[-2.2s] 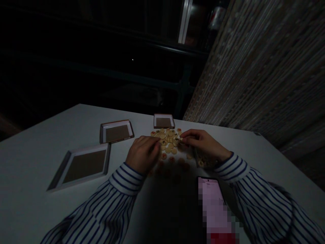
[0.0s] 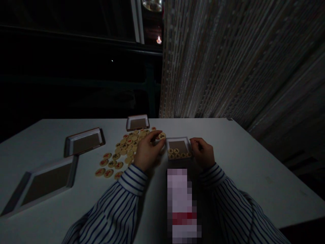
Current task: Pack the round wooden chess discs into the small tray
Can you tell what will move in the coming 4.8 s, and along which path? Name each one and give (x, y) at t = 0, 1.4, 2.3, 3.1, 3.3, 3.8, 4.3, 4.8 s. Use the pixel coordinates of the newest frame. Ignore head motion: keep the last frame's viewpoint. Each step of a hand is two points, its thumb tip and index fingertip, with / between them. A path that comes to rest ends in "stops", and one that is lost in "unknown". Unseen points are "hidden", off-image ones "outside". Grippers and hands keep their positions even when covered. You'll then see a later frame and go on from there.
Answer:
round wooden chess disc with dark character: (162, 136) hidden hidden hidden (176, 148) (181, 140) (183, 146) (182, 149)
left hand: (164, 140)/(161, 132) (175, 151)/(175, 148) (173, 150)/(172, 149) (174, 150)/(176, 149) (173, 150)/(174, 149) (168, 151)/(170, 148) stops
right hand: (192, 142)/(190, 142) (179, 151)/(176, 149) (177, 154)/(174, 150) (178, 154)/(174, 148) (178, 153)/(174, 147) (183, 143)/(180, 139) (186, 149)/(182, 145) (186, 151)/(184, 151)

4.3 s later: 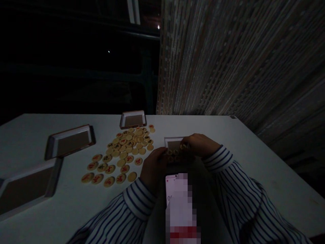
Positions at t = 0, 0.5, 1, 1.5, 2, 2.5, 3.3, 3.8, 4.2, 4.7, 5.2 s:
right hand: (187, 151)/(182, 146) (186, 153)/(184, 152) (186, 153)/(185, 153) (185, 153)/(183, 153) (185, 154)/(183, 154) (186, 152)/(183, 151) (184, 153)/(182, 152) (183, 154)/(181, 153) (181, 154)/(179, 152) (175, 157)/(174, 151) (172, 157)/(172, 155)

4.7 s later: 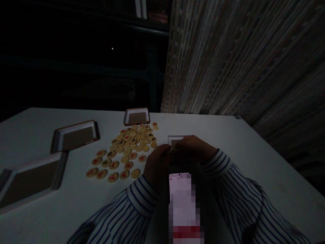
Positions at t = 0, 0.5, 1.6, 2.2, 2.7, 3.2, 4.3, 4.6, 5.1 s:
left hand: (170, 153)/(172, 148) (170, 153)/(172, 148) (171, 160)/(175, 153) (172, 161)/(176, 155) (171, 161)/(175, 155) (170, 160)/(174, 155) (171, 160)/(175, 155) (164, 158)/(169, 153) (116, 137)/(119, 132)
right hand: (179, 155)/(177, 150) (176, 156)/(175, 154) (196, 157)/(194, 145) (197, 161)/(194, 147) (197, 160)/(194, 147) (196, 157)/(195, 148) (201, 151)/(198, 150) (201, 149)/(198, 148) (184, 134)/(181, 132)

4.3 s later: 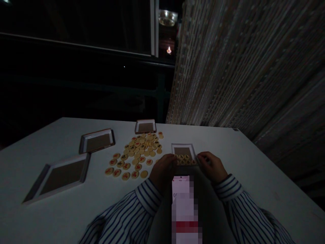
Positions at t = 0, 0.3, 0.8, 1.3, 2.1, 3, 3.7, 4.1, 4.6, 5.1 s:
round wooden chess disc with dark character: (124, 157) (124, 157) (124, 157) (124, 157) (124, 157) (124, 160) (121, 161) (122, 156) (128, 155) (132, 155)
left hand: (174, 163)/(178, 159) (169, 161)/(173, 157) (133, 141)/(134, 139) (119, 162)/(121, 158) (120, 168)/(122, 163) (123, 166)/(123, 165) (122, 163)/(121, 159) (123, 158)/(123, 153) (128, 158)/(128, 152) (135, 158)/(133, 153)
right hand: (200, 157)/(198, 157) (200, 155)/(198, 155) (185, 141)/(183, 140) (148, 148)/(147, 146) (131, 165)/(130, 162) (130, 167)/(129, 162) (131, 165)/(130, 161) (133, 160)/(133, 157) (140, 155)/(139, 152) (152, 152)/(150, 148)

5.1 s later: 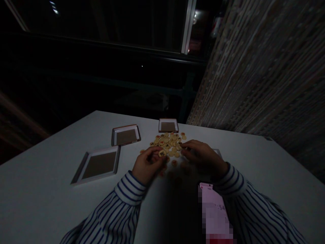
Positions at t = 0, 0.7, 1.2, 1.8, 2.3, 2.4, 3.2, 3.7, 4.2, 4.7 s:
round wooden chess disc with dark character: (162, 153) (171, 155) (188, 152) (201, 142) (208, 139) (208, 138) (213, 147) (216, 146) (217, 147) (218, 149)
left hand: (167, 157)/(163, 151) (176, 158)/(171, 152) (194, 156)/(188, 150) (207, 145)/(201, 140) (214, 139)/(209, 135) (213, 138)/(209, 135) (216, 144)/(214, 145) (218, 145)/(217, 144) (217, 149)/(217, 146) (220, 149)/(220, 149)
right hand: (183, 153)/(179, 147) (196, 151)/(190, 146) (204, 149)/(198, 143) (210, 146)/(204, 139) (218, 142)/(211, 135) (219, 142)/(213, 135) (225, 148)/(219, 149) (221, 150)/(216, 146) (222, 150)/(218, 148) (220, 148)/(219, 149)

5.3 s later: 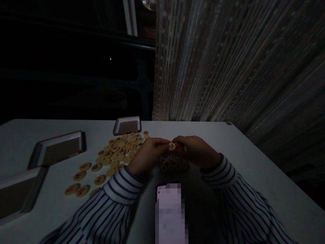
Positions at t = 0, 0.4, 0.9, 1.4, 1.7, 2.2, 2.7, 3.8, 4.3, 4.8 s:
round wooden chess disc with dark character: (172, 146) (173, 146) (173, 148) (181, 154) hidden hidden hidden hidden hidden hidden
left hand: (171, 146)/(173, 145) (172, 146)/(172, 144) (169, 146)/(170, 143) (161, 148)/(164, 143) (161, 149)/(164, 144) (161, 149)/(164, 146) stops
right hand: (174, 150)/(172, 144) (173, 151)/(172, 144) (175, 152)/(174, 147) (184, 157)/(181, 153) (185, 158)/(181, 154) (184, 158)/(183, 156) (184, 157)/(184, 156) (184, 154)/(185, 154) stops

